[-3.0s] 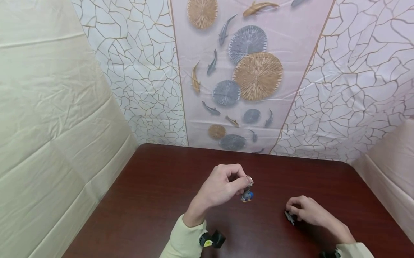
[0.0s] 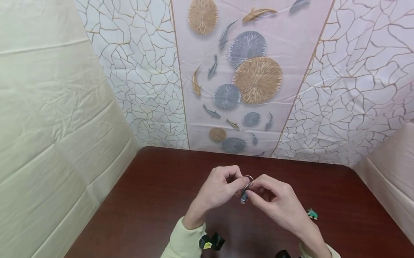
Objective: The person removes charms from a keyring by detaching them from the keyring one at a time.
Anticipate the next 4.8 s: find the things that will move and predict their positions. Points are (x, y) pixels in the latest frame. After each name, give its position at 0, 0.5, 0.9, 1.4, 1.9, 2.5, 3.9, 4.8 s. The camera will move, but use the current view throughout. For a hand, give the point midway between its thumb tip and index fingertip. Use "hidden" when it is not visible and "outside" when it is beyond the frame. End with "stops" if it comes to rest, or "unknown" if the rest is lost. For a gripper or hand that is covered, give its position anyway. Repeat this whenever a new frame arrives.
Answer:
metal keyring with key: (248, 184) (248, 183) (248, 184) (247, 185) (249, 192) stops
blue and yellow charm: (245, 197) (247, 197) (248, 201) (253, 205) (254, 205) (255, 208) (254, 209) (258, 207)
left hand: (248, 183) (249, 183) (249, 182) (248, 183) (252, 190) (251, 191) (252, 188) (253, 185)
right hand: (251, 192) (255, 190) (255, 191) (256, 191) (257, 193) (254, 196) (256, 197) (260, 194)

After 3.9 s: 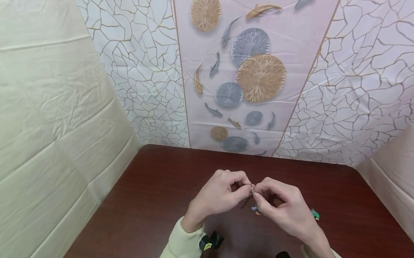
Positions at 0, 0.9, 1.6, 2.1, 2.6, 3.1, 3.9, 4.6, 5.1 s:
metal keyring with key: (250, 192) (252, 191) (253, 192) (255, 191) (254, 190) (254, 191) (254, 191) (254, 189) (235, 189)
blue and yellow charm: (256, 210) (260, 208) (262, 208) (261, 209) (261, 209) (261, 208) (263, 209) (265, 211) (276, 207)
left hand: (254, 188) (256, 186) (256, 188) (257, 187) (255, 188) (255, 188) (255, 189) (254, 187) (241, 185)
right hand: (259, 198) (262, 195) (263, 195) (262, 197) (263, 197) (263, 196) (264, 196) (267, 200) (276, 196)

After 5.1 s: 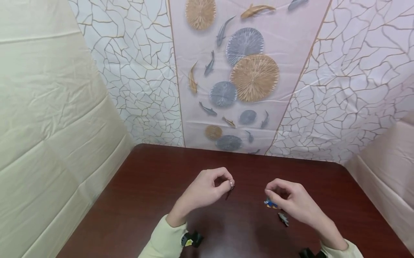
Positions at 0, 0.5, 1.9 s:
metal keyring with key: (230, 187) (209, 192) (175, 193)
left hand: (236, 183) (214, 186) (181, 185)

